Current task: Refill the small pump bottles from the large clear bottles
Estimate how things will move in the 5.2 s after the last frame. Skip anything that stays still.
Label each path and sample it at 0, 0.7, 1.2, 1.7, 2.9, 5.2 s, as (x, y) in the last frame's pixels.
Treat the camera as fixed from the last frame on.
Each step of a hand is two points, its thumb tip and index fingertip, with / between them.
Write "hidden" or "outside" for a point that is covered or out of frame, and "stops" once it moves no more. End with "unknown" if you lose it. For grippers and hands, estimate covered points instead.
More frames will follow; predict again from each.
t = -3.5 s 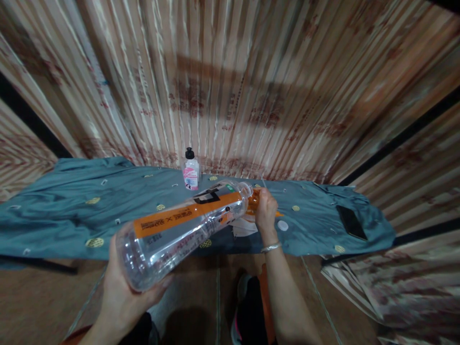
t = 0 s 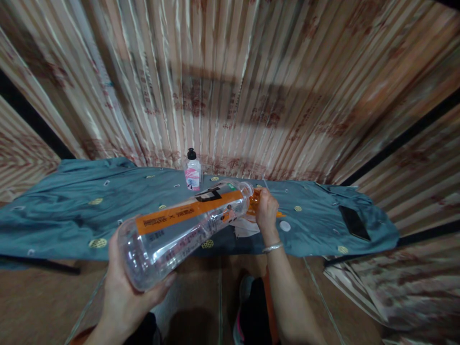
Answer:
large clear bottle with orange label: (185, 230) (184, 229) (184, 229) (184, 229) (184, 229) (190, 215)
left hand: (172, 266)/(136, 218) (172, 265)/(134, 218) (173, 264)/(134, 216) (172, 264)/(132, 217) (172, 264)/(134, 216) (175, 252)/(143, 211)

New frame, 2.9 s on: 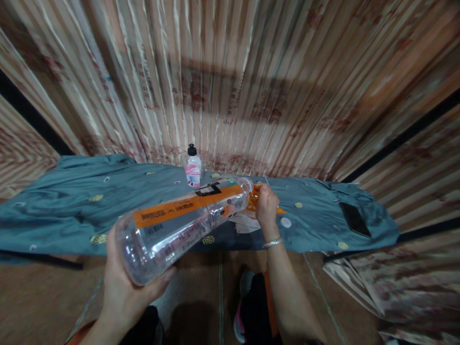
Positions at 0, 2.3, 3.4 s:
large clear bottle with orange label: (184, 225) (191, 211) (188, 213)
left hand: (173, 259)/(134, 212) (175, 248)/(142, 207) (174, 245)/(146, 207)

